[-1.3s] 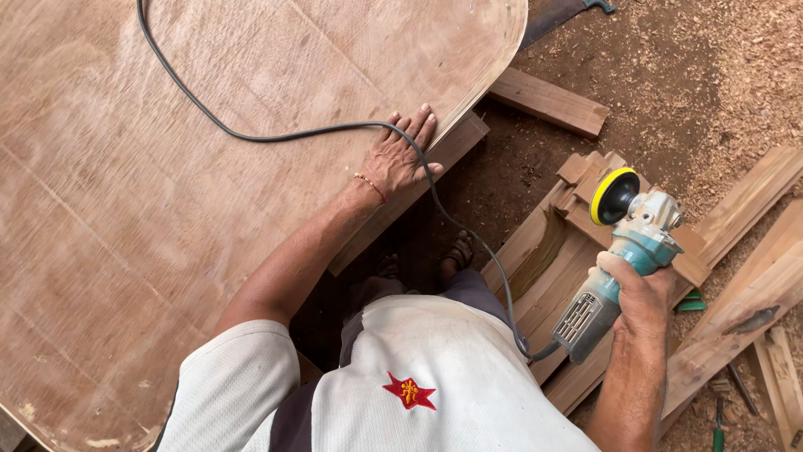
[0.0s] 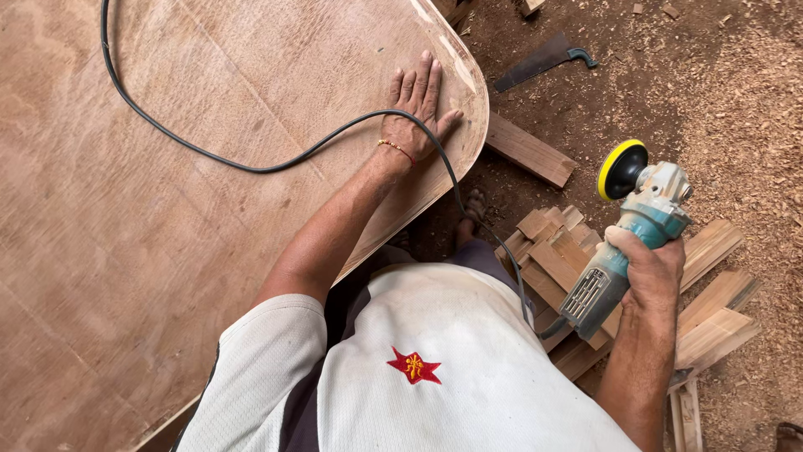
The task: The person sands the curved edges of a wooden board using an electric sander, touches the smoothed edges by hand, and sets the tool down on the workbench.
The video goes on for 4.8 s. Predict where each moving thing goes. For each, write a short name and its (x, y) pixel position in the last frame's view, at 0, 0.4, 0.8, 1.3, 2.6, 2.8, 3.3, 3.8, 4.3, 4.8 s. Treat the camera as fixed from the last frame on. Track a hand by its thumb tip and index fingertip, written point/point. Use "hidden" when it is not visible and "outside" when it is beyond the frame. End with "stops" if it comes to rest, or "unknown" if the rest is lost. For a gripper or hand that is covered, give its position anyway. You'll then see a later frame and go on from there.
teal electric sander with yellow disc: (634, 232) (672, 99) (676, 23) (672, 40) outside outside outside (431, 13) outside outside
black power cord: (301, 157) (301, 157) (301, 157) (301, 157) (431, 196) (430, 189) (432, 182) (393, 164) (374, 166) (395, 140)
left hand: (459, 114)/(435, 66) (513, 135)/(483, 83) (506, 89)/(460, 53) (467, 53)/(414, 20) (503, 143)/(530, 126) (509, 139)/(534, 121) (522, 126)/(543, 111) (500, 132)/(535, 118) (503, 160)/(498, 150) (567, 1)/outside
right hand: (614, 230)/(642, 207) (665, 85)/(682, 49) (680, 3)/outside (661, 43)/(667, 7) outside outside outside outside outside outside

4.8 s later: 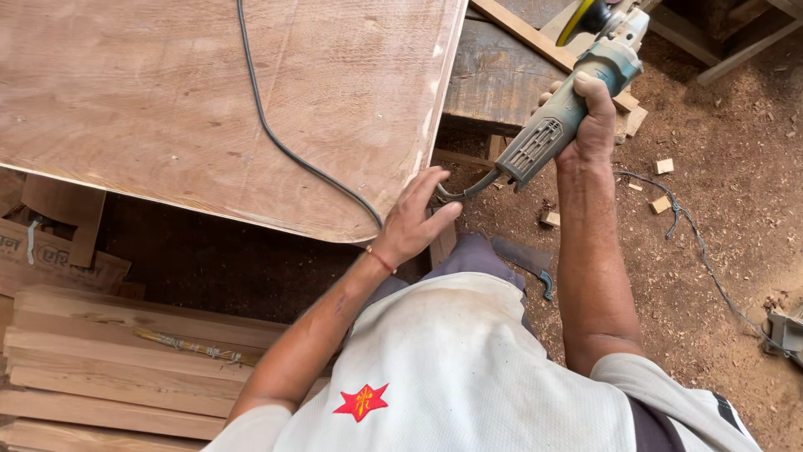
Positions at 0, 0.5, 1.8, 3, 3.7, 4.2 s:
teal electric sander with yellow disc: (582, 95) (633, 78) (578, 18) outside (601, 19) (601, 19)
black power cord: (307, 167) (347, 160) (382, 133) outside outside (677, 78)
left hand: (457, 207)/(440, 167) (608, 152)/(594, 142) (391, 156)/(351, 161) outside (597, 133)/(594, 134) (539, 175)/(530, 158)
right hand: (578, 77)/(573, 75) (686, 48)/(657, 50) (612, 45)/(631, 9) outside outside (701, 53)/(691, 57)

